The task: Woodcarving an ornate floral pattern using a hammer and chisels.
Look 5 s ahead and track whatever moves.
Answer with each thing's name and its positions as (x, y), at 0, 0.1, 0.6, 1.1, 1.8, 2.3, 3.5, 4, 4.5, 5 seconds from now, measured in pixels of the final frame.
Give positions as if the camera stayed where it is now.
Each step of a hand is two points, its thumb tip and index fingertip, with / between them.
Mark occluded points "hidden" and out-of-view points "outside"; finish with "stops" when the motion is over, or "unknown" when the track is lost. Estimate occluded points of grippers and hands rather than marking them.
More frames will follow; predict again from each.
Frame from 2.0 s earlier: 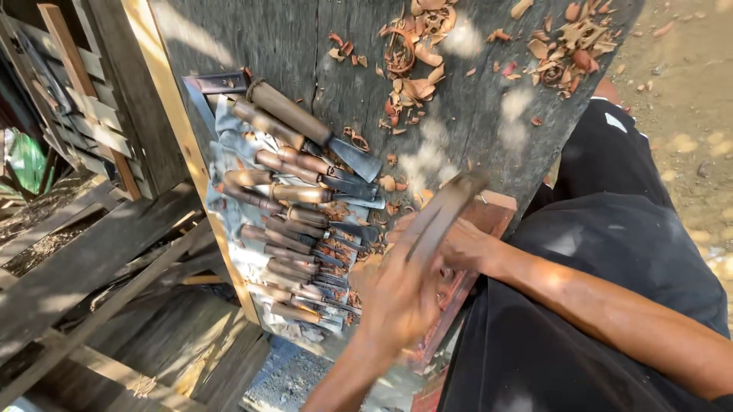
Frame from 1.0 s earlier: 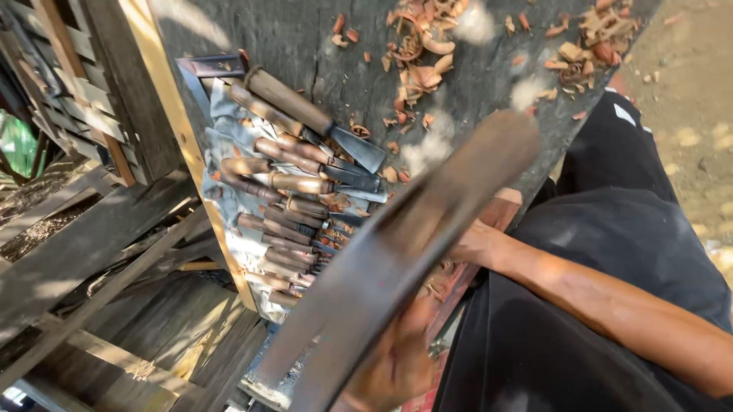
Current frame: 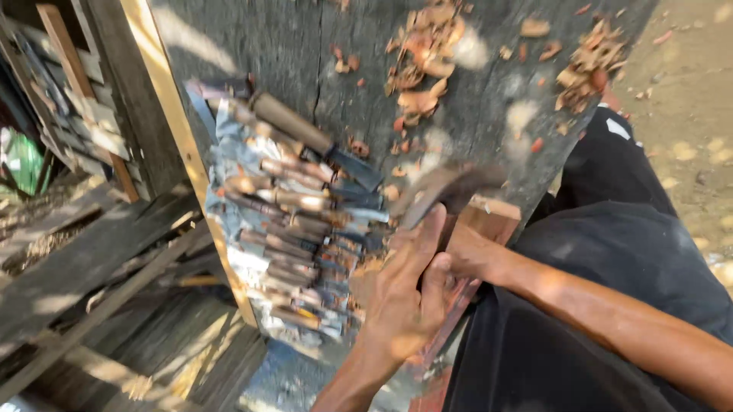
claw hammer with dark handle: (441, 215) (399, 233) (418, 291) (451, 228) (421, 377) (315, 367) outside outside outside outside
left hand: (444, 269)/(440, 227) (430, 282)/(414, 238) (436, 275)/(432, 234) (439, 275)/(446, 234) (441, 379)/(431, 333) (371, 367)/(338, 317) outside outside outside (365, 408)/(345, 407)
right hand: (417, 266)/(396, 247) (420, 257)/(404, 246) (416, 265)/(396, 237) (419, 261)/(403, 237) (423, 266)/(398, 244) (408, 271)/(391, 266) (421, 295)/(417, 273) (415, 287)/(407, 278) (364, 342)/(351, 338) (502, 378)/(499, 365)

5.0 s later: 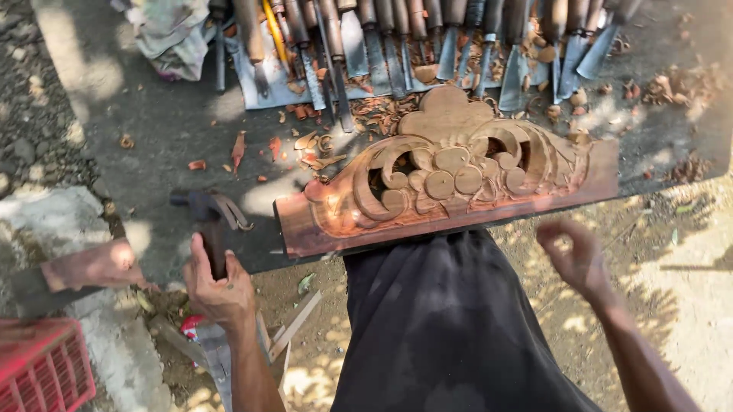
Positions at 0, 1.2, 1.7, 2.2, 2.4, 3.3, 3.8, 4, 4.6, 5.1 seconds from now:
claw hammer with dark handle: (213, 232) (311, 168) (311, 168) (208, 209) (202, 206) (200, 204) (207, 211) (276, 184) outside outside
wide chisel with pale wooden handle: (554, 34) (554, 34) (554, 34) (554, 34) (554, 34) (524, 12) (470, 102) (472, 91) (496, 62) (505, 52)
left hand: (231, 255)/(199, 233) (456, 183)/(438, 159) (420, 191)/(399, 171) (224, 234)/(187, 230) (220, 229)/(190, 230) (212, 222)/(187, 225) (214, 211)/(197, 216) (281, 175)/(269, 178) (461, 31)/(452, 20) outside
right hand: (545, 238)/(541, 231) (587, 132)/(577, 125) (665, 37)/(658, 42) (615, 28)/(624, 17) (582, 18)/(592, 5) (521, 31)/(537, 21) (478, 94)/(463, 77) (479, 78)/(467, 81) (503, 19)/(487, 39) (530, 14)/(506, 27)

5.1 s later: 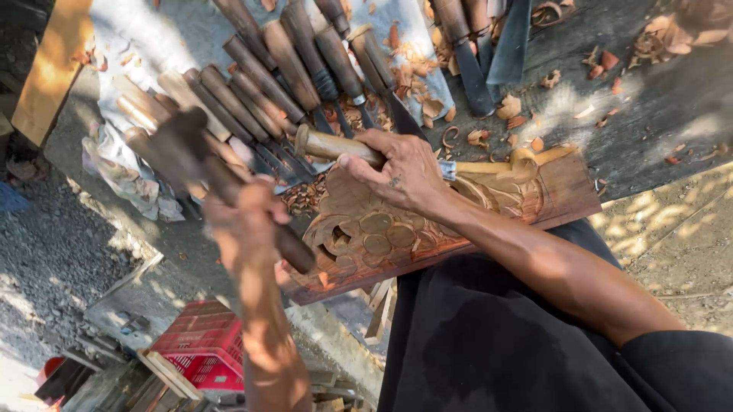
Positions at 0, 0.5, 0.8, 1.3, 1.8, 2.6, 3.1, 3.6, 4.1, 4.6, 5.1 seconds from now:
claw hammer with dark handle: (223, 181) (255, 186) (271, 170) (316, 179) (239, 174) (279, 198) (323, 217) (259, 223) (325, 189) (244, 171) (323, 193)
wide chisel with pale wooden handle: (372, 156) (385, 157) (393, 148) (397, 157) (396, 155) (405, 166) (419, 166) (393, 200) (404, 152) (405, 152) (414, 165)
left hand: (268, 188)/(265, 186) (287, 183)/(282, 176) (305, 187)/(300, 187) (309, 182)/(304, 172) (294, 186)/(285, 183) (326, 213)/(320, 207) (340, 223)/(333, 213) (299, 229)/(288, 231) (321, 200)/(310, 196) (303, 191)/(294, 191) (344, 197)/(336, 187)
right hand: (348, 159)/(357, 141) (355, 156)/(366, 142) (363, 147)/(374, 132) (373, 155)/(382, 134) (374, 159)/(382, 134) (377, 169)/(385, 143) (388, 176)/(394, 148) (367, 215)/(370, 184) (378, 162)/(384, 135) (382, 163)/(386, 140) (381, 161)/(390, 142)

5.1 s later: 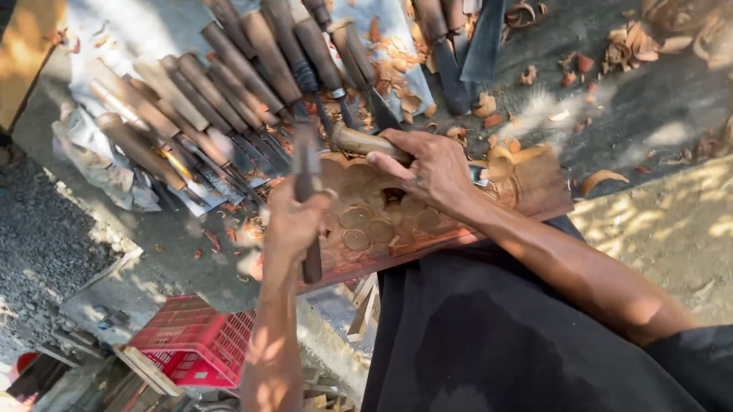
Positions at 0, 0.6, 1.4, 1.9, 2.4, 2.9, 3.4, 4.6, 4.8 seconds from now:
claw hammer with dark handle: (307, 189) (282, 194) (334, 247) (334, 278) (341, 284) (337, 280) (336, 270) (317, 216) (285, 218)
wide chisel with pale wooden handle: (403, 154) (386, 149) (397, 201) (442, 179) (488, 156) (477, 154) hidden (384, 180) (377, 175)
left hand: (331, 191)/(322, 181) (320, 196)/(311, 192) (353, 259)/(347, 260) (359, 281)/(354, 282) (366, 285)/(360, 288) (362, 280)/(355, 282) (362, 268)/(354, 280) (312, 224)/(305, 219) (318, 221)/(312, 220)
right hand: (365, 153)/(374, 133) (358, 163)/(364, 141) (375, 231)/(369, 200) (484, 112)/(516, 69) (469, 160)/(466, 138) (457, 166)/(460, 128) (589, 125)/(576, 110) (348, 183)/(372, 174) (347, 183)/(370, 172)

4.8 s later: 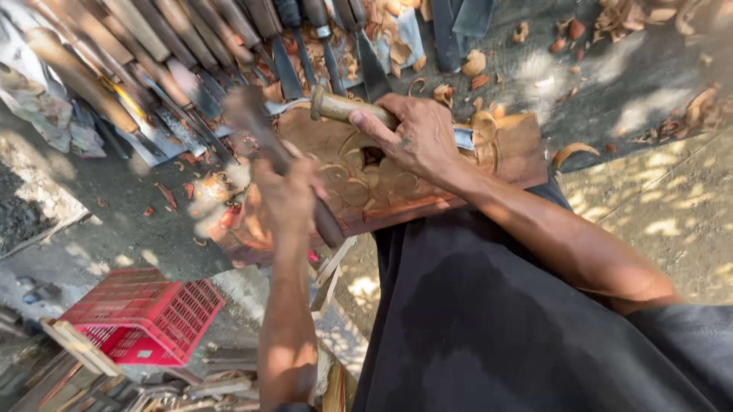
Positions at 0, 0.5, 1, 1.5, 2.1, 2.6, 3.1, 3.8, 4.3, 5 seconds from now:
claw hammer with dark handle: (275, 154) (297, 214) (348, 264) (397, 288) (399, 331) (502, 301) (534, 266) (559, 261) (582, 294) (652, 300)
wide chisel with pale wooden handle: (389, 120) (395, 158) (422, 170) (595, 129) outside outside stops
chisel with brown wooden handle: (443, 25) (443, 25) (443, 25) (443, 25) (443, 25) (443, 25) outside (581, 37) (593, 192) (603, 189)
left hand: (313, 165)/(305, 163) (336, 219)/(327, 224) (378, 258)/(373, 261) (416, 288)/(413, 299) (418, 322)/(415, 328) (535, 292)/(516, 288) (560, 260)/(556, 269) (600, 267)/(588, 269) (619, 288)/(619, 300) (644, 275)/(639, 294)
right hand: (357, 121)/(379, 121) (363, 180)/(386, 166) (390, 201)/(408, 192) (541, 193)/(552, 194) (423, 1)/outside outside outside (622, 39)/(561, 47) (578, 234)/(598, 203) (583, 218)/(606, 188)

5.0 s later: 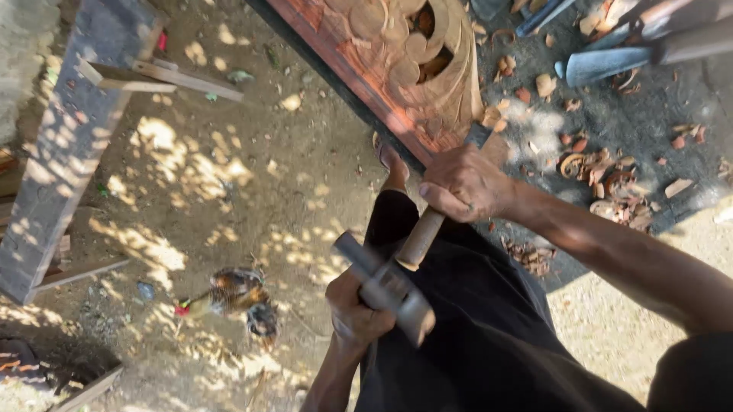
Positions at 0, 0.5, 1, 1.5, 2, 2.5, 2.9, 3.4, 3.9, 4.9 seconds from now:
claw hammer with dark handle: (381, 288) (410, 269) (417, 266) (420, 278) (429, 293) (423, 281) (388, 288) (406, 321) (429, 284) (409, 295)
chisel with brown wooden handle: (441, 200) (454, 205) (450, 191) (455, 197) (459, 206) (471, 187) (452, 197) (452, 191) (456, 194) (450, 190)
left hand: (395, 271)/(380, 278) (402, 271)/(391, 270) (414, 287)/(395, 267) (410, 271)/(397, 267) (413, 263)/(405, 269) (410, 275)/(397, 272) (394, 281)/(381, 277) (412, 281)/(398, 281) (419, 283)/(398, 278) (417, 269)/(400, 268)
right hand: (425, 189)/(450, 191) (431, 198)/(455, 200) (430, 193)/(457, 192) (437, 198)/(465, 203) (437, 208)/(463, 207) (448, 195)/(476, 196) (435, 199)/(461, 203) (428, 184)/(456, 193) (429, 191)/(469, 195) (425, 182)/(461, 188)

